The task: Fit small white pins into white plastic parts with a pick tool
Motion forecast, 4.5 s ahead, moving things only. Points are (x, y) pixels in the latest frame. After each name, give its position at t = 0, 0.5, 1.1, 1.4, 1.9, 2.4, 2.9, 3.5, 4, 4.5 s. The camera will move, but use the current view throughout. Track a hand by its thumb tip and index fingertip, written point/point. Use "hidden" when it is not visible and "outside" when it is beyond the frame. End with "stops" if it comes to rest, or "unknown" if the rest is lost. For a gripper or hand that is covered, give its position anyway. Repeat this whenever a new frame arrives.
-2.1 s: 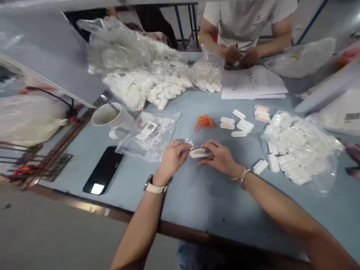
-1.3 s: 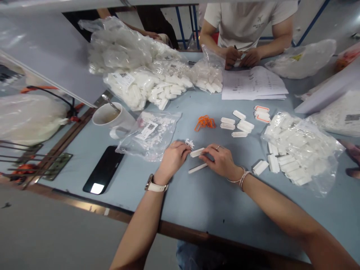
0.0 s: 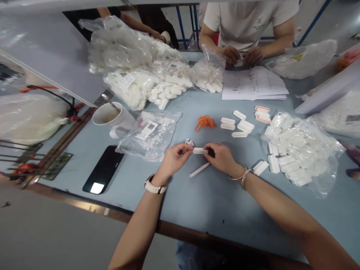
left hand: (192, 151)/(193, 151) (193, 152)/(194, 153) (194, 153)/(195, 155) (194, 153)/(194, 147) (192, 149)/(191, 145) (188, 150)/(189, 152) (193, 153)/(195, 153) (195, 153)/(195, 151) (186, 146)/(188, 147) (189, 149)/(190, 151)

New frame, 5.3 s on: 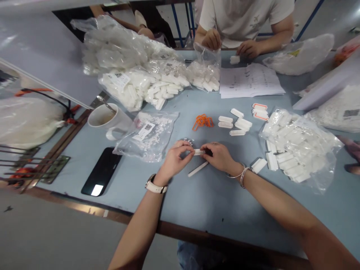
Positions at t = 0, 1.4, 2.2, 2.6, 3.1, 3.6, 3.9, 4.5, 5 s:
left hand: (193, 152)/(194, 153) (176, 143)/(180, 142) (182, 148)/(184, 150) (185, 150)/(186, 151) (195, 153)/(195, 156) (196, 152)/(194, 148) (199, 153)/(196, 145) (194, 150)/(195, 146) (197, 152)/(194, 150)

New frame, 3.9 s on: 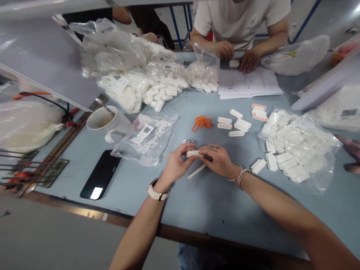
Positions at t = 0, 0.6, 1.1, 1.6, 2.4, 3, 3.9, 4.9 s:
left hand: (198, 155)/(195, 146) (194, 151)/(194, 147) (197, 154)/(194, 152) (183, 147)/(184, 148) (180, 147)/(183, 148) (195, 152)/(197, 153) (185, 145)/(185, 145) (197, 155)/(198, 155)

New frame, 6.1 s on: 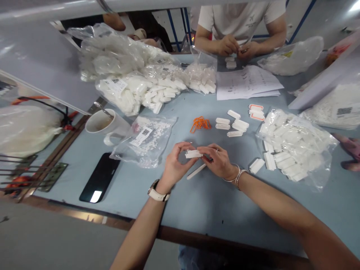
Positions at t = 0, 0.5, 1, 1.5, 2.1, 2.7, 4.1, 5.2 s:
left hand: (197, 158)/(191, 146) (183, 149)/(184, 150) (186, 149)/(186, 149) (180, 149)/(183, 150) (183, 147)/(185, 148) (187, 149)/(187, 149) (197, 155)/(193, 147) (184, 146)/(185, 147)

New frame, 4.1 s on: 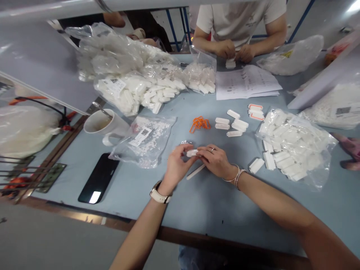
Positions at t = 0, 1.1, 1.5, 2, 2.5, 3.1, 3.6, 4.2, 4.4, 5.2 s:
left hand: (197, 155)/(193, 147) (184, 146)/(185, 147) (182, 148)/(184, 149) (195, 154)/(197, 155) (196, 153)/(198, 154) (198, 156)/(195, 148) (176, 144)/(179, 143) (181, 149)/(181, 153) (181, 149)/(182, 151) (198, 154)/(199, 155)

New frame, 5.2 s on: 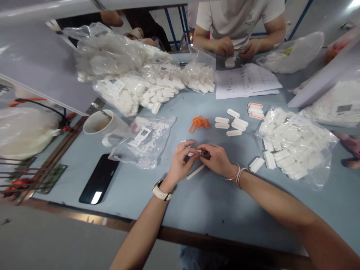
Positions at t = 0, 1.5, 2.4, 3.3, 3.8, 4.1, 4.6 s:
white-handled pick tool: (196, 172) (196, 172) (196, 172) (196, 172) (195, 172) (194, 161) (210, 146)
left hand: (197, 154)/(198, 155) (180, 146)/(181, 148) (195, 156)/(197, 155) (195, 156)/(193, 151) (190, 151)/(188, 147) (190, 152)/(188, 147) (193, 154)/(193, 150)
right hand: (199, 155)/(196, 151) (197, 157)/(197, 152) (197, 156)/(197, 151) (197, 154)/(197, 149) (194, 174)/(197, 171) (197, 163)/(197, 163) (209, 148)/(212, 136)

